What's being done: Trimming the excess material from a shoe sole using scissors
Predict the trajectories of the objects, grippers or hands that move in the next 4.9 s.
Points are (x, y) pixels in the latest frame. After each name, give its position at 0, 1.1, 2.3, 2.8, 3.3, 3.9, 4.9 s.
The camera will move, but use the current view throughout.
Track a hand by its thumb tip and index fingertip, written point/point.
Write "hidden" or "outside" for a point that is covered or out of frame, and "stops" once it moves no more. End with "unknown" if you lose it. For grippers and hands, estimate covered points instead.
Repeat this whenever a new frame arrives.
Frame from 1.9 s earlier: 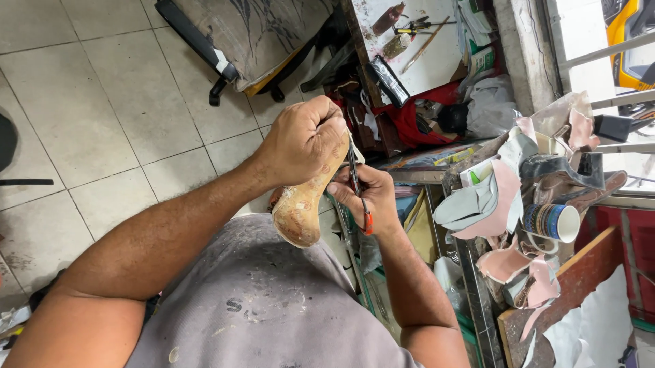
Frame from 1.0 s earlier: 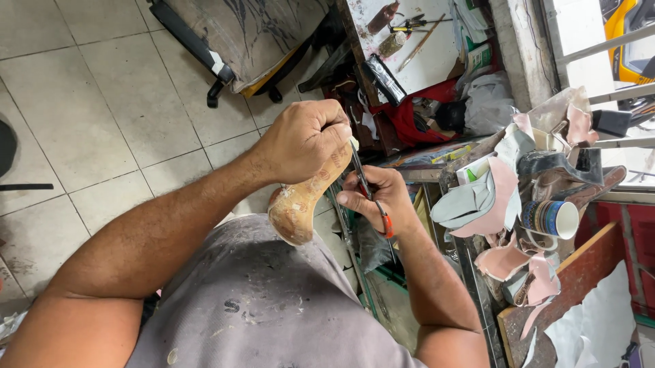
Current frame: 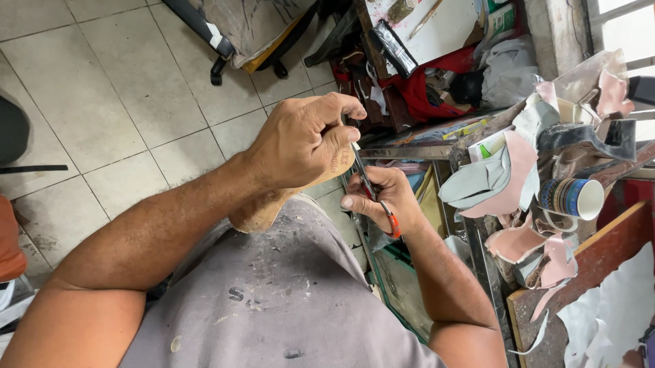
tan shoe sole: (289, 191) (307, 201) (273, 318) (326, 335) (354, 352) (351, 344) (346, 333)
orange-handled scissors: (372, 192) (370, 217) (354, 337) (393, 350) (417, 358) (426, 357) (425, 357)
left hand: (361, 124)/(363, 114) (348, 169)/(339, 178) (327, 302)/(329, 289) (372, 321)/(377, 307) (400, 336)/(406, 318) (397, 337)/(399, 312) (401, 338)/(405, 316)
right hand: (339, 199)/(350, 195) (350, 226)/(355, 217) (330, 342)/(338, 335) (374, 354)/(381, 353) (401, 366)/(407, 362) outside/(427, 362) outside/(412, 361)

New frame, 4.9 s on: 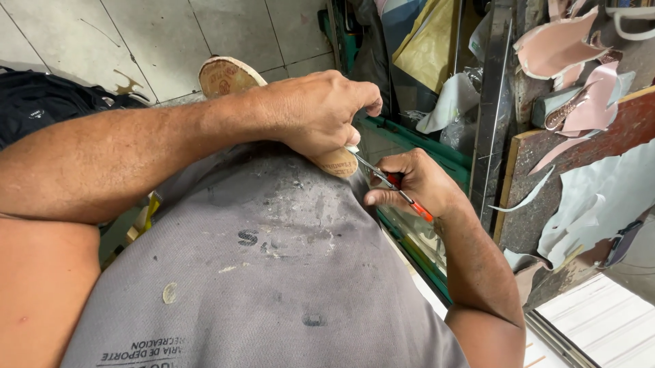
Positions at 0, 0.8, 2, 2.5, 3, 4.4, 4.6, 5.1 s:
tan shoe sole: (281, 121) (324, 81) outside outside outside (306, 38) (302, 43) (307, 45)
orange-handled scissors: (389, 183) (364, 163) (365, 140) (363, 140) (359, 138) (348, 141) (341, 143) (348, 149)
left hand: (360, 136)/(373, 113) (297, 115)/(297, 77) (360, 50)/(339, 36) (360, 48)/(335, 32) (353, 67)/(356, 40) (335, 57)/(322, 34) (331, 57)/(304, 48) (346, 45)/(317, 38)
right hand: (365, 200)/(371, 188) (336, 168)/(349, 170) (331, 141)/(345, 145) (336, 138)/(342, 149) (330, 135)/(337, 137) (321, 137)/(333, 141) (318, 142)/(329, 143) (317, 132)/(323, 138)

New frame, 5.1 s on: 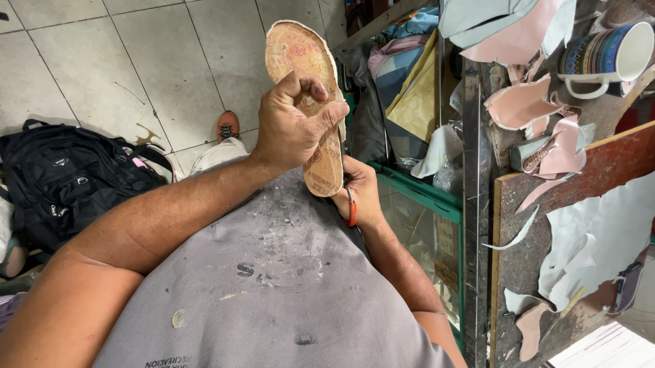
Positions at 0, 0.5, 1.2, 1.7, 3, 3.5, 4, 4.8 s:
tan shoe sole: (312, 105) (311, 115) (315, 125) (316, 156) (289, 160) (293, 149) (337, 111) (330, 104)
orange-handled scissors: (347, 189) (349, 191) (353, 178) (369, 204) (343, 180) (416, 183) (382, 145) (358, 199)
left hand: (344, 105)/(320, 100) (332, 113)/(325, 107) (294, 121)/(344, 99) (330, 119)/(297, 120) (328, 134)/(290, 141) (328, 126)/(292, 135) (326, 126)/(305, 88) (330, 95)/(330, 73)
right hand: (319, 174)/(325, 180) (322, 176)/(328, 172) (332, 182)/(354, 187) (339, 190)/(346, 191) (352, 181)/(340, 169) (410, 171)/(418, 164) (360, 136)/(374, 134) (324, 192)/(323, 175)

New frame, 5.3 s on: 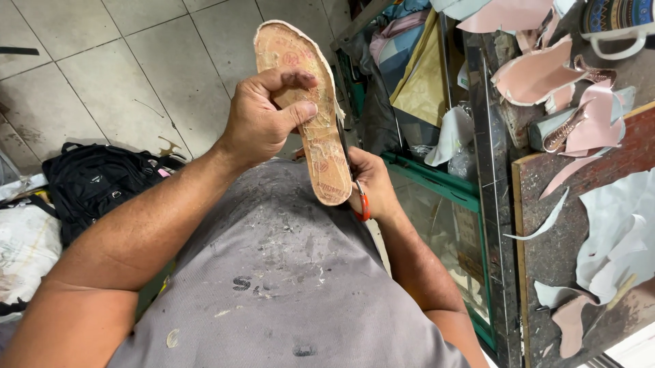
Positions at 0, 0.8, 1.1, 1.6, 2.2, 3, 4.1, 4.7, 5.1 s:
tan shoe sole: (313, 112) (308, 120) (308, 119) (304, 116) (301, 119) (300, 132) (307, 162) stops
orange-handled scissors: (356, 186) (353, 196) (354, 196) (353, 194) (349, 197) (349, 195) (348, 194) (347, 195) (348, 189)
left hand: (314, 106)/(315, 84) (307, 115)/(308, 94) (311, 114)/(305, 91) (308, 113)/(301, 88) (304, 114)/(301, 90) (305, 131)/(304, 108) (318, 103)/(302, 109) (323, 108)/(289, 110) (315, 100)/(302, 106)
right hand: (323, 174)/(341, 178) (313, 168)/(320, 171) (314, 170)/(319, 169) (314, 172)/(318, 170) (312, 170)/(320, 169) (315, 173)/(321, 165) (314, 179)/(326, 184) (310, 180)/(321, 182) (312, 178)/(342, 184)

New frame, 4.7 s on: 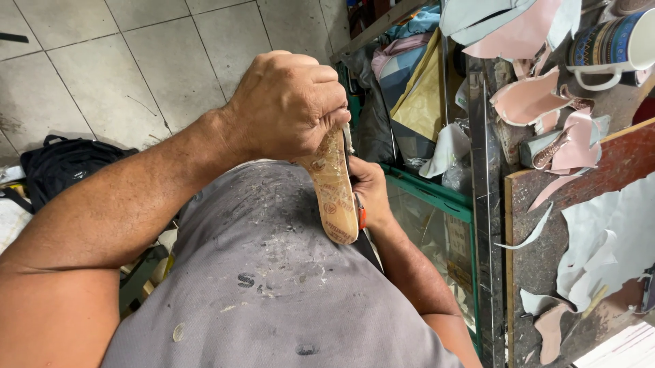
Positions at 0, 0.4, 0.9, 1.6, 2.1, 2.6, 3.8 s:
tan shoe sole: (326, 166) (327, 162) (324, 159) (326, 159) (338, 143) (343, 142) (344, 130)
orange-handled scissors: (357, 198) (360, 192) (364, 177) (370, 172) (379, 165) (391, 162) (390, 161)
left hand: (346, 113)/(315, 113) (342, 105)/(330, 110) (355, 89)/(374, 68) (362, 94)/(388, 72) (332, 105)/(329, 93) (361, 108)/(380, 76) (368, 118)/(391, 72)
right hand: (323, 181)/(333, 185) (326, 179)/(353, 187) (337, 168)/(362, 181) (352, 163)/(378, 175) (363, 157)/(386, 169) (359, 150)/(369, 160) (359, 155)/(371, 164)

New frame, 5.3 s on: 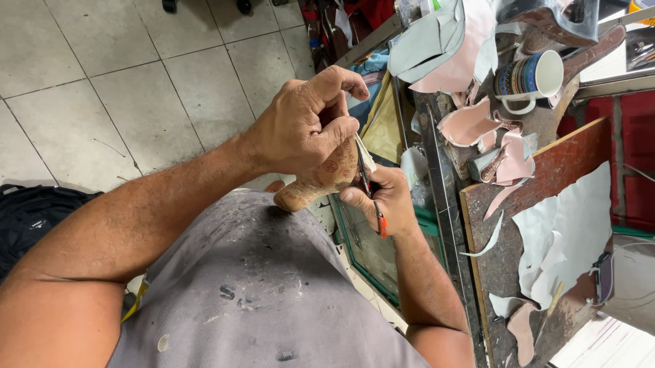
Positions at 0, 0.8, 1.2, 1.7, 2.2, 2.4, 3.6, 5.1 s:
tan shoe sole: (322, 172) (329, 174) (331, 168) (331, 171) (329, 169) (328, 170) (318, 169) (282, 153)
orange-handled scissors: (368, 190) (376, 192) (374, 198) (373, 201) (369, 201) (367, 201) (365, 202) (368, 211)
left hand: (352, 121)/(363, 97) (348, 160)/(354, 142) (346, 165)/(361, 136) (338, 172)/(357, 141) (335, 170)/(356, 142) (335, 167)/(356, 142) (322, 163)/(353, 144) (322, 178)/(352, 147)
right hand: (342, 193)/(375, 197) (346, 184)/(357, 191) (345, 194)/(353, 194) (340, 203)/(347, 192) (333, 201)/(338, 189) (334, 196)/(336, 189) (340, 207)/(343, 199) (344, 218)/(347, 210)

